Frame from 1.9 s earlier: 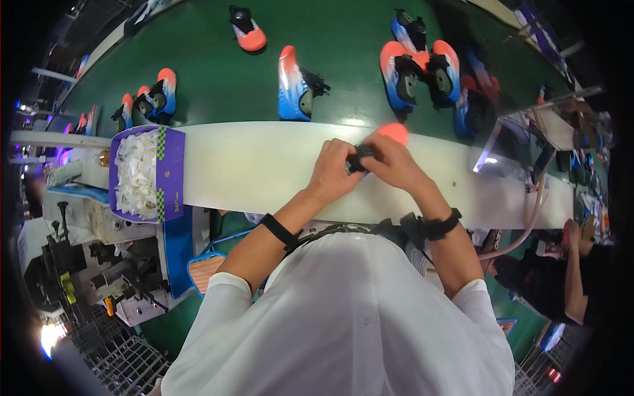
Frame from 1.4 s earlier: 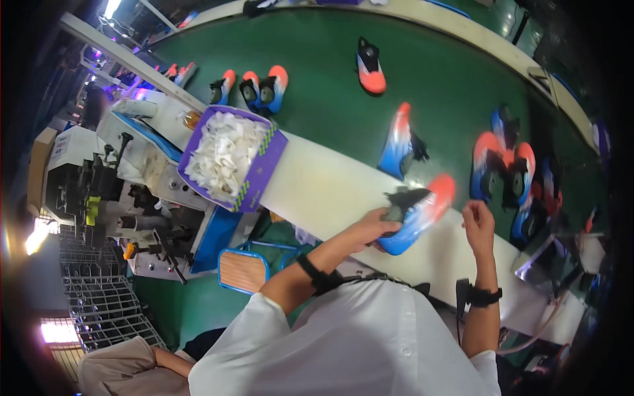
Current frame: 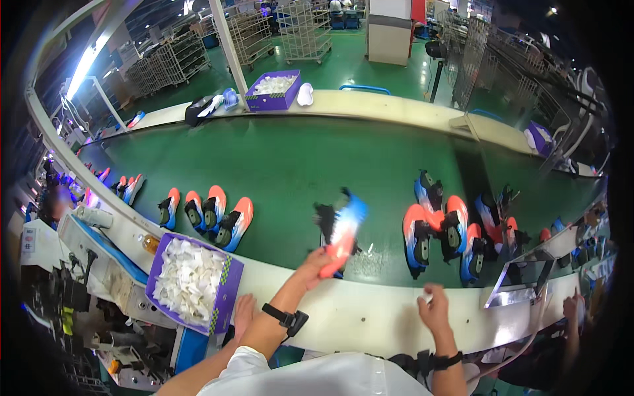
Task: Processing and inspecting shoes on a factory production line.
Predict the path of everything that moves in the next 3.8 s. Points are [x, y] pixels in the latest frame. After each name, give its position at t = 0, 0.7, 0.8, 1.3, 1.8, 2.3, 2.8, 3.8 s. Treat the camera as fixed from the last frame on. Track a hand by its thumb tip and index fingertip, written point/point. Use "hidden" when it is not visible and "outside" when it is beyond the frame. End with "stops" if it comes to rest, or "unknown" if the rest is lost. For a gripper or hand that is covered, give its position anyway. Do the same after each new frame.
coral and blue shoe: [342, 234] [382, 312] [381, 315] [379, 312] [403, 317] [409, 319] [424, 317] [437, 318]
left hand: [335, 256]/[338, 249] [385, 330]/[395, 310] [384, 331]/[392, 317] [365, 322]/[367, 298] [386, 316]/[395, 305] [396, 317]/[396, 306] [410, 331]/[409, 317] [419, 331]/[417, 319]
right hand: [421, 301]/[426, 289] [391, 344]/[399, 332] [387, 338]/[394, 325] [400, 309]/[398, 297] [411, 316]/[402, 304] [416, 321]/[406, 308] [420, 325]/[423, 315] [424, 322]/[429, 316]

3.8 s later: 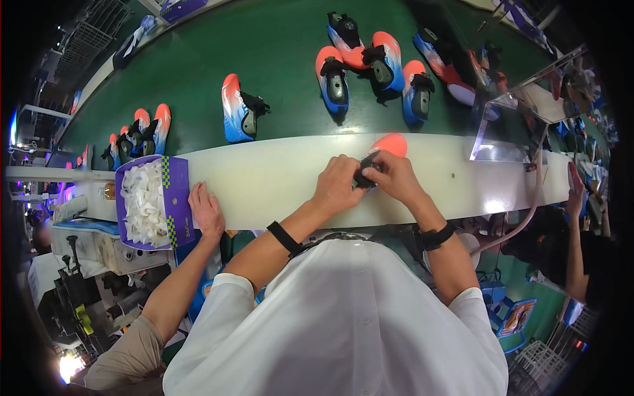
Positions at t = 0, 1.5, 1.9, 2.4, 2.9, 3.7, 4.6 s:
coral and blue shoe: [374, 164] [181, 116] stops
coral and blue shoe: [238, 110] [272, 119] [370, 173] [374, 173] [372, 171] [391, 161] [394, 161]
left hand: [364, 185]/[355, 170] [270, 129]/[264, 120] [370, 194]/[364, 156] [378, 179]/[381, 160] [354, 163]/[357, 149] [378, 184]/[376, 163] [380, 181]/[377, 159]
right hand: [366, 173]/[374, 165] [381, 179]/[380, 166] [381, 198]/[383, 173] [401, 175]/[396, 165] [384, 172]/[371, 153] [386, 172]/[392, 161] [387, 167]/[395, 158]

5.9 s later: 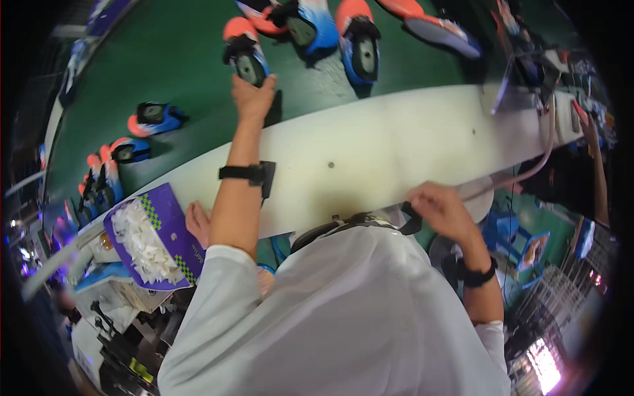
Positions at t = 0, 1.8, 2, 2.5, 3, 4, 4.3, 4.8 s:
coral and blue shoe: [246, 53] [237, 96] [237, 96] [237, 96] [237, 96] [258, 115] [401, 155] [407, 152]
left hand: [276, 77]/[235, 72] [401, 276]/[409, 262] [397, 272]/[408, 259] [389, 230]/[385, 219] [389, 232]/[386, 218] [293, 147]/[264, 131] [396, 184]/[373, 149] [429, 159]/[420, 146]
right hand: [415, 205]/[410, 193] [451, 270]/[431, 253] [450, 270]/[430, 251] [445, 274]/[426, 256] [444, 272]/[423, 251] [390, 161]/[381, 130] [407, 162]/[406, 121] [420, 153]/[413, 144]

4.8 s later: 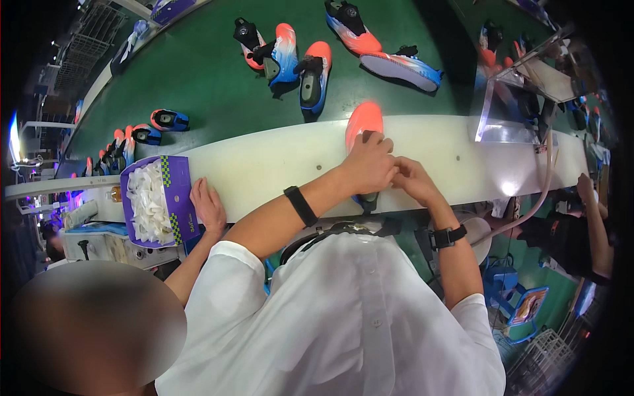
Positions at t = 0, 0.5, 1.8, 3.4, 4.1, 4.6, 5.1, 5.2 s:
coral and blue shoe: [365, 150] [364, 151] [384, 143] [207, 109] [168, 118] stops
coral and blue shoe: [250, 43] [250, 43] [250, 43] [250, 43] [245, 47] [316, 35] [324, 153] [325, 152]
coral and blue shoe: [281, 56] [281, 56] [281, 56] [281, 56] [281, 56] [343, 51] [311, 59] [311, 59]
coral and blue shoe: [314, 77] [314, 77] [314, 77] [314, 77] [314, 77] [373, 85] [359, 75] [359, 75]
coral and blue shoe: [352, 28] [352, 28] [352, 28] [352, 28] [352, 28] [351, 13] [344, 15] [344, 15]
coral and blue shoe: [401, 69] [401, 69] [401, 69] [401, 69] [401, 69] [417, 70] [408, 67] [408, 67]
left hand: [395, 169]/[390, 159] [351, 153]/[354, 140] [377, 161]/[368, 141] [205, 124]/[205, 129] [261, 47]/[238, 53] [329, 40]/[308, 39] [310, 161]/[332, 136] [319, 170]/[335, 140]
right hand: [392, 168]/[387, 160] [387, 151]/[366, 131] [392, 149]/[380, 136] [383, 149]/[382, 141] [432, 207]/[434, 203] [421, 188]/[423, 183] [379, 161]/[369, 138] [359, 174]/[352, 155]

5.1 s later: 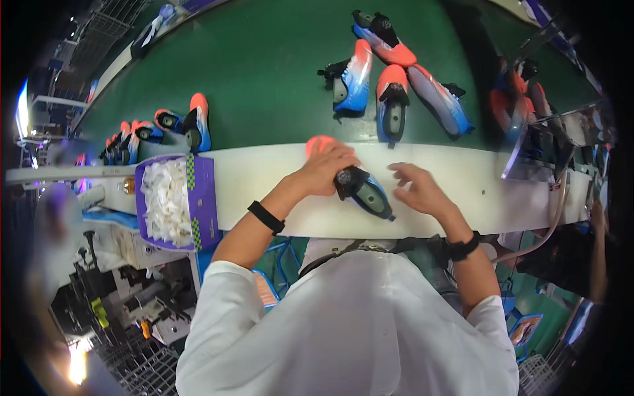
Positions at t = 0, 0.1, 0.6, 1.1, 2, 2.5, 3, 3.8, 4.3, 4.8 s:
coral and blue shoe: [349, 178] [351, 179] [348, 188] [347, 187] [364, 186] [365, 204] [353, 195] [205, 108] stops
coral and blue shoe: [353, 78] [353, 78] [353, 78] [353, 78] [353, 78] [353, 78] [353, 78] [353, 78] [340, 87] [378, 175]
coral and blue shoe: [392, 103] [392, 103] [392, 103] [392, 103] [392, 103] [392, 103] [392, 103] [393, 118] [486, 188] [486, 188]
left hand: [333, 183]/[357, 162] [344, 194]/[360, 168] [338, 183]/[334, 163] [329, 186]/[329, 169] [367, 202]/[356, 188] [370, 205]/[359, 190] [359, 210]/[344, 193] [291, 103]/[278, 103] [335, 96]/[325, 99] [377, 192]/[367, 173]
right hand: [397, 190]/[391, 169] [378, 200]/[373, 181] [377, 187]/[371, 179] [367, 186]/[347, 175] [361, 188]/[362, 179] [374, 195]/[371, 184] [359, 198]/[360, 189] [410, 141]/[409, 131] [483, 213]/[501, 206] [387, 198]/[394, 176]

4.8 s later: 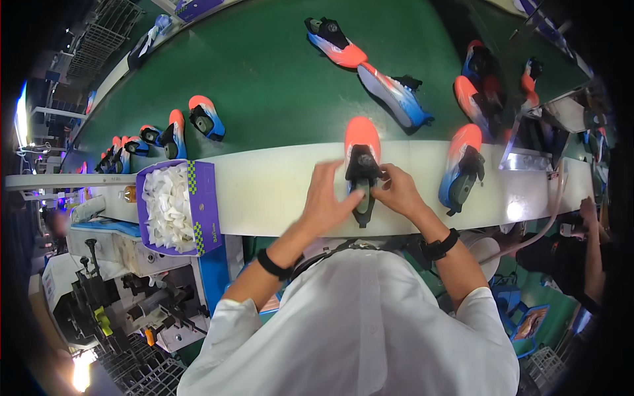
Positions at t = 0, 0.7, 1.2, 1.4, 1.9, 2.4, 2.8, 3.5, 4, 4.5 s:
coral and blue shoe: [363, 168] [364, 170] [370, 173] [372, 172] [385, 164] [391, 163] [398, 164] [404, 162] [367, 161] [215, 98]
left hand: [360, 184]/[349, 166] [347, 190]/[350, 171] [353, 175]/[359, 160] [355, 169]/[356, 153] [378, 189]/[369, 168] [385, 189]/[375, 165] [390, 190]/[379, 165] [393, 189]/[384, 165] [349, 179]/[341, 162] [291, 51]/[281, 29]
right hand: [375, 190]/[380, 168] [375, 158]/[368, 141] [385, 175]/[367, 160] [390, 174]/[371, 158] [391, 175]/[376, 157] [382, 170]/[387, 161] [390, 175]/[396, 165] [398, 172]/[400, 162] [399, 147]/[401, 138] [421, 204]/[425, 202]

